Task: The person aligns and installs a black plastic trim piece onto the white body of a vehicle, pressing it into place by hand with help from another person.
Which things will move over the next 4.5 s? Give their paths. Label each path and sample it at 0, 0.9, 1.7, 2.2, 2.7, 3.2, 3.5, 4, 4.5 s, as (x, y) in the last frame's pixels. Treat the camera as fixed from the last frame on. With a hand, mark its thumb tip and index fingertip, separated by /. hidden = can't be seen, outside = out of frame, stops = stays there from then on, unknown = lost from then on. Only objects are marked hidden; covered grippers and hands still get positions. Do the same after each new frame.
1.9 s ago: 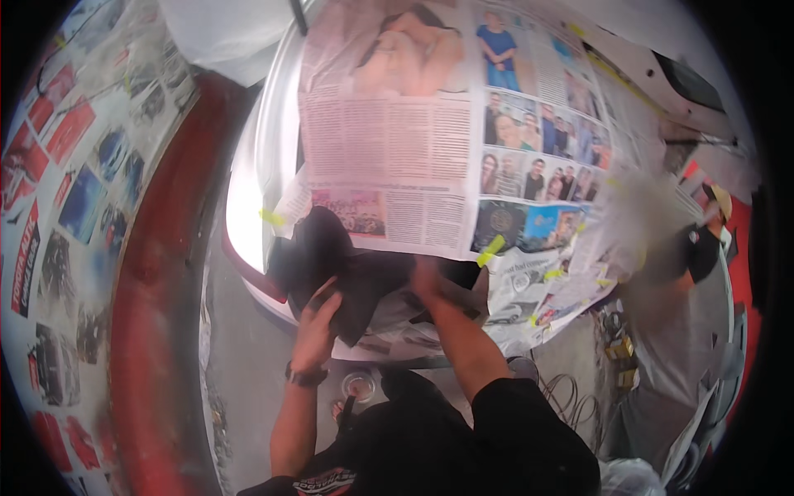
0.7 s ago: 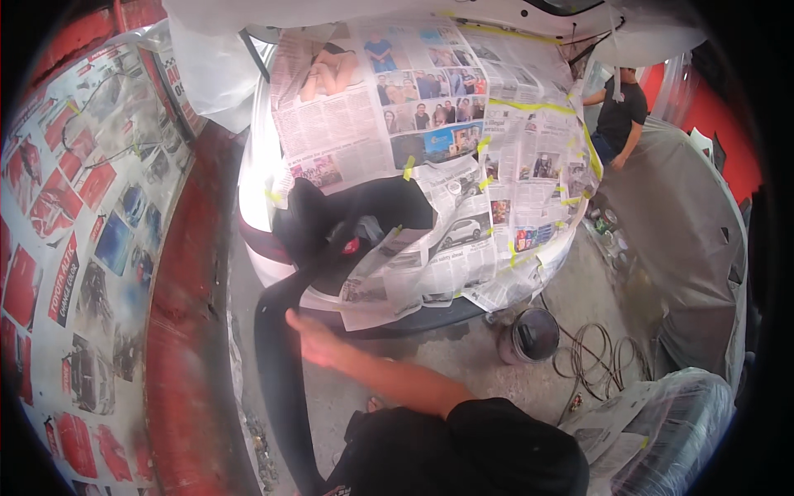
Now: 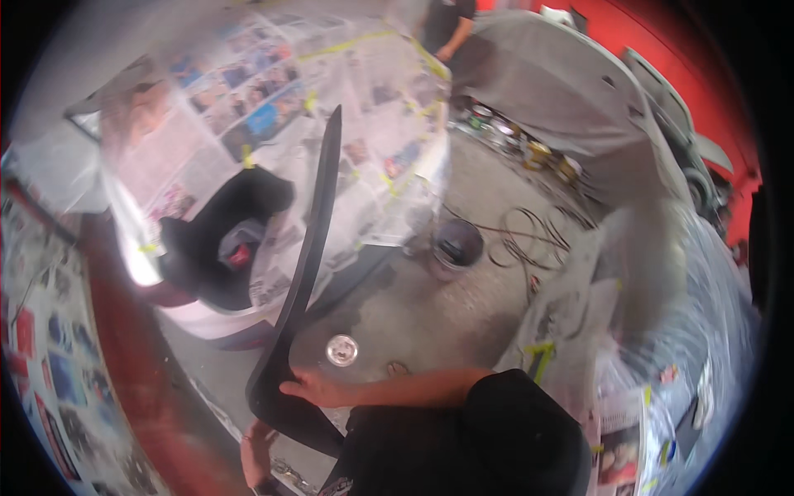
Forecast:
black plastic trim piece: (270, 391) (553, 182) (520, 158) (535, 133) (526, 135) (503, 113) (486, 95) (453, 83) (426, 71)
left hand: (246, 435)/(264, 418) (567, 204)/(563, 154) (540, 129)/(533, 127) (528, 123)/(527, 125) (532, 112)/(531, 110) (510, 105)/(506, 102) (489, 85)/(485, 87) (474, 84)/(469, 92) (452, 66)/(449, 72)
right hand: (282, 387)/(270, 380) (548, 190)/(538, 184) (538, 176)/(535, 178) (527, 151)/(512, 172) (507, 123)/(499, 137) (474, 98)/(468, 109) (457, 92)/(456, 102) (425, 83)/(422, 90) (398, 74)/(393, 80)

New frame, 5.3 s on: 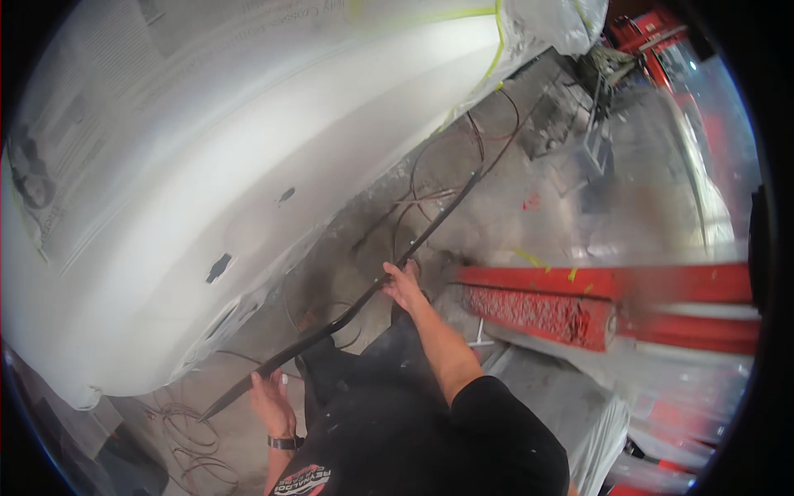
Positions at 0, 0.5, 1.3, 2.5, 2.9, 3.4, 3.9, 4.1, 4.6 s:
black plastic trim piece: (339, 324) (355, 272) (351, 224) (334, 221) (332, 219) (331, 217) (327, 216) stops
left hand: (252, 375)/(262, 369) (303, 308)/(294, 312) (309, 248)/(297, 250) (303, 274)/(284, 276) (298, 262)/(275, 267) (298, 244)/(273, 250) (293, 237)/(268, 243) (293, 234)/(267, 243) (289, 234)/(262, 248)
right hand: (385, 267)/(396, 258) (397, 230)/(395, 226) (383, 184)/(379, 187) (375, 196)/(373, 179) (370, 191)/(368, 181) (360, 187)/(359, 180) (356, 184)/(358, 180) stops

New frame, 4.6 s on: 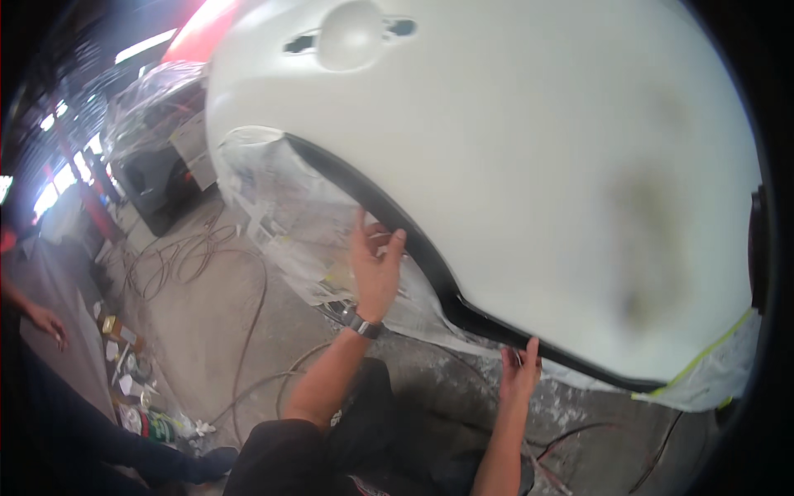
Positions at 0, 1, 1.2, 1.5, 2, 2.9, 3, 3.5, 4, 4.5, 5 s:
left hand: (406, 233)/(370, 204) (329, 160)/(322, 154) (326, 155)/(320, 150) (323, 151)/(314, 149) (329, 166)/(309, 151) (436, 262)/(394, 219) (438, 262)/(394, 219) (443, 262)/(401, 219) (443, 261)/(400, 218) (441, 270)/(389, 218) (445, 270)/(396, 220)

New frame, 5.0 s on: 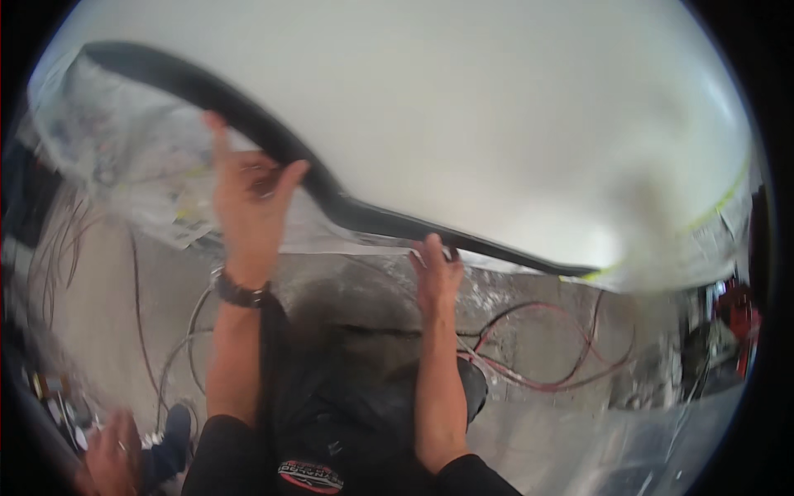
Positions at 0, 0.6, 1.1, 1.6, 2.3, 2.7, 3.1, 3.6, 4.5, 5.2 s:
left hand: (297, 167)/(213, 116) (296, 167)/(204, 119) (304, 169)/(212, 120) (306, 169)/(214, 120) (301, 169)/(205, 121) (293, 172)/(202, 124) (291, 171)/(200, 122) (288, 169)/(197, 121) (285, 167)/(191, 121) (296, 167)/(198, 123)
right hand: (431, 237)/(438, 235) (427, 236)/(454, 232) (435, 233)/(453, 230) (438, 232)/(453, 228) (428, 233)/(459, 238) (422, 235)/(458, 248) stops

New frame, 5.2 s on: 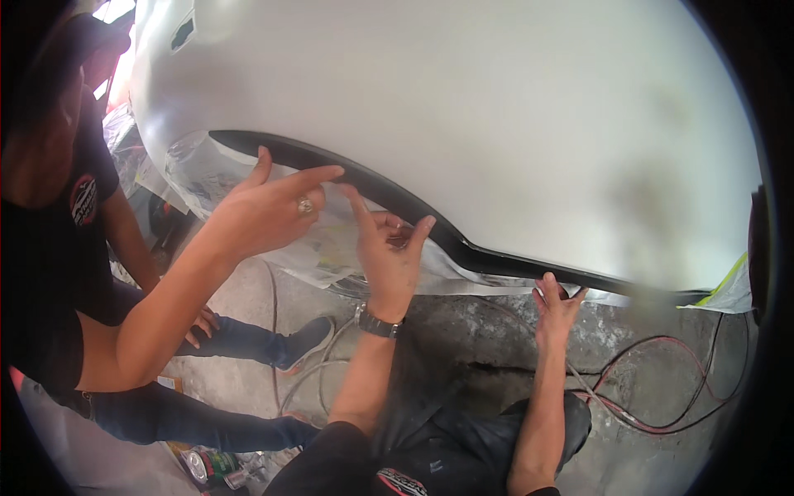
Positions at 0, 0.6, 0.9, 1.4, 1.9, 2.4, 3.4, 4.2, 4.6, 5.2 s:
left hand: (431, 221)/(342, 187) (422, 225)/(349, 185) (425, 226)/(376, 197) (425, 225)/(390, 201) (426, 227)/(385, 201) (428, 225)/(350, 185) (432, 227)/(351, 186) (428, 226)/(399, 218) (415, 289)/(413, 284) (437, 255)/(429, 246)

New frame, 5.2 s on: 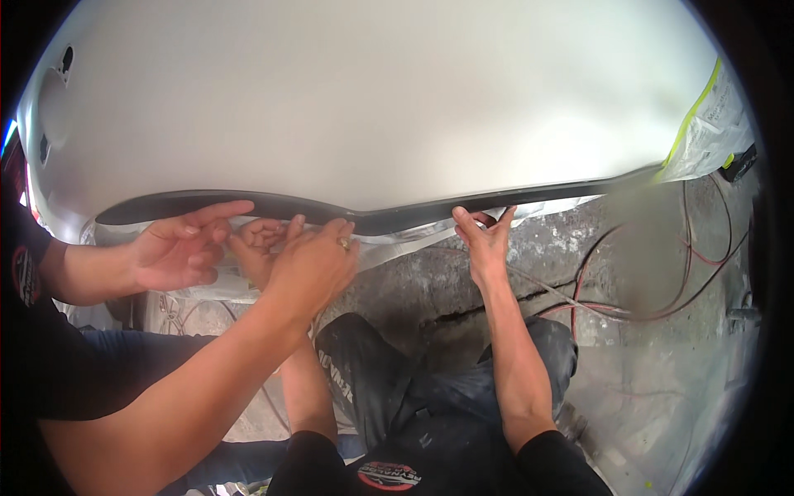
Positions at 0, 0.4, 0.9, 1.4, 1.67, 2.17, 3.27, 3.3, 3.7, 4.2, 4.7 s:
left hand: (334, 235)/(324, 230) (356, 247)/(346, 231) (360, 255)/(358, 236) (355, 246)/(352, 228) (368, 245)/(362, 227) (355, 239)/(350, 226) (225, 214)/(269, 247) (223, 211)/(268, 248) (216, 218)/(267, 240) (212, 223)/(257, 233) (234, 216)/(268, 207)

